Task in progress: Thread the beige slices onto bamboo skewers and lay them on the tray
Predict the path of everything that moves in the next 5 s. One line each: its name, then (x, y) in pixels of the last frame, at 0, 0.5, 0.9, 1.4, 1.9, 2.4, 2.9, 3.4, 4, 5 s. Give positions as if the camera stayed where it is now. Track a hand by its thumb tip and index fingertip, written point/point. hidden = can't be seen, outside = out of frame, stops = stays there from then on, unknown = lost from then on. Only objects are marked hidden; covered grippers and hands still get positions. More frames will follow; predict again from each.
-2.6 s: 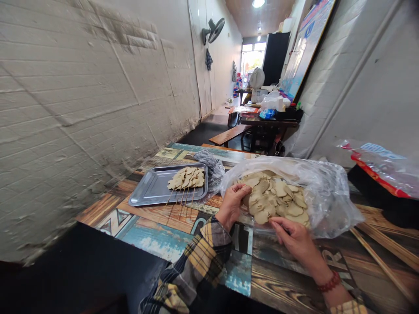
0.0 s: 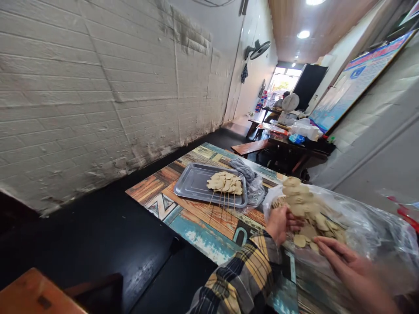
bamboo skewer loaded with beige slices: (301, 206) (217, 180) (215, 179) (213, 178) (214, 179) (214, 179) (218, 176) stops
right hand: (314, 243)/(309, 241) (214, 196)/(217, 202) unknown

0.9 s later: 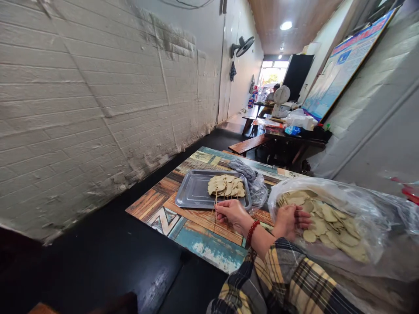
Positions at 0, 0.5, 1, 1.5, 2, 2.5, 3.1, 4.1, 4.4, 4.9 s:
left hand: (296, 203)/(301, 209) (299, 204)/(303, 210) (297, 205)/(303, 210) (299, 205)/(303, 210) (300, 204)/(303, 209) (300, 200)/(302, 203) (303, 199)/(306, 202) (387, 292)/(371, 287) outside outside

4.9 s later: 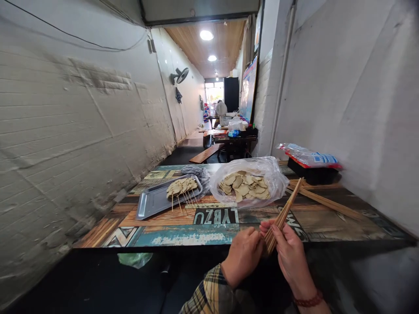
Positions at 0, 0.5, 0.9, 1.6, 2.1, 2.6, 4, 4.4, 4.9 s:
bundle of bamboo skewers: (282, 217) (309, 187) (300, 200) stops
single bamboo skewer: hidden (250, 222) (261, 218) (269, 208) (262, 197) hidden (255, 206) stops
small round beige slice: hidden hidden hidden hidden (243, 189) (236, 181) (239, 196) stops
left hand: (261, 242)/(263, 249) (243, 236)/(238, 248) (240, 226)/(237, 235) (236, 191)/(236, 196) (241, 193)/(241, 193) (236, 180)/(231, 182) (229, 185)/(228, 180) (231, 185)/(230, 181) (235, 183)/(231, 181)
right hand: (271, 224)/(268, 224) (314, 201)/(309, 198) (297, 204)/(291, 199) (261, 184)/(256, 186) (254, 177)/(250, 180) unknown

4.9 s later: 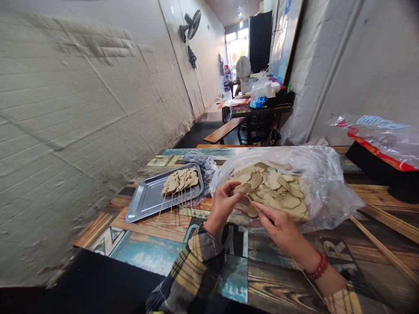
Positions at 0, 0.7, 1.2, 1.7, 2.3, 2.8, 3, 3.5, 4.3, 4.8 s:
single bamboo skewer: (280, 235) (276, 229) (277, 227) (277, 227) (275, 226) (276, 238) (270, 231) (277, 228) (288, 219) (285, 213)
broad beige slice: (242, 189) (240, 191) (240, 193) (243, 191) (246, 191) (249, 195) (246, 191) (255, 196) (266, 200) (267, 185)
left hand: (246, 193)/(241, 185) (238, 188)/(238, 193) (240, 189)/(240, 196) (242, 189)/(242, 196) (243, 191)/(243, 201) (248, 191)/(247, 197) (246, 189)/(243, 196) (255, 193)/(253, 201) (239, 184)/(240, 180) (238, 175)/(239, 179)
right hand: (260, 214)/(248, 204) (259, 214)/(250, 205) (260, 215)/(251, 206) (259, 213)/(251, 205) (258, 212)/(250, 207) (256, 208)/(252, 211) (255, 209)/(251, 212) (260, 207)/(255, 209) (275, 193)/(269, 197) (273, 194)/(267, 197)

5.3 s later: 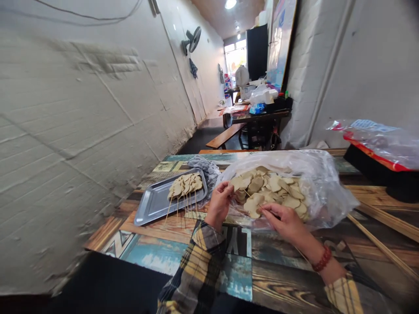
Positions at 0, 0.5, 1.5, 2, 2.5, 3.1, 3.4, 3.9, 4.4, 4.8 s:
left hand: (235, 186)/(231, 186) (237, 189)/(233, 189) (239, 191)/(237, 189) (242, 193)/(239, 190) (239, 189)/(236, 195) (238, 189)/(237, 192) (241, 192)/(238, 192) (236, 188)/(234, 193) (242, 190)/(243, 187) (236, 189)/(231, 179)

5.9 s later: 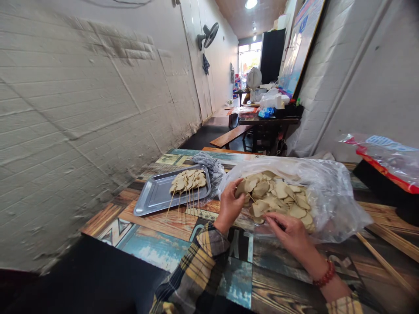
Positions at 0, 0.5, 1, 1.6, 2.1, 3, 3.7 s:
oval beige slice: (240, 188) (245, 190) (247, 191) (246, 192) (245, 193) (248, 190) (254, 192)
left hand: (244, 195)/(244, 180) (245, 197)/(244, 179) (252, 199)/(245, 179) (248, 190)/(244, 195) (246, 190)/(243, 194) (249, 190)/(246, 195) (252, 193)/(250, 199)

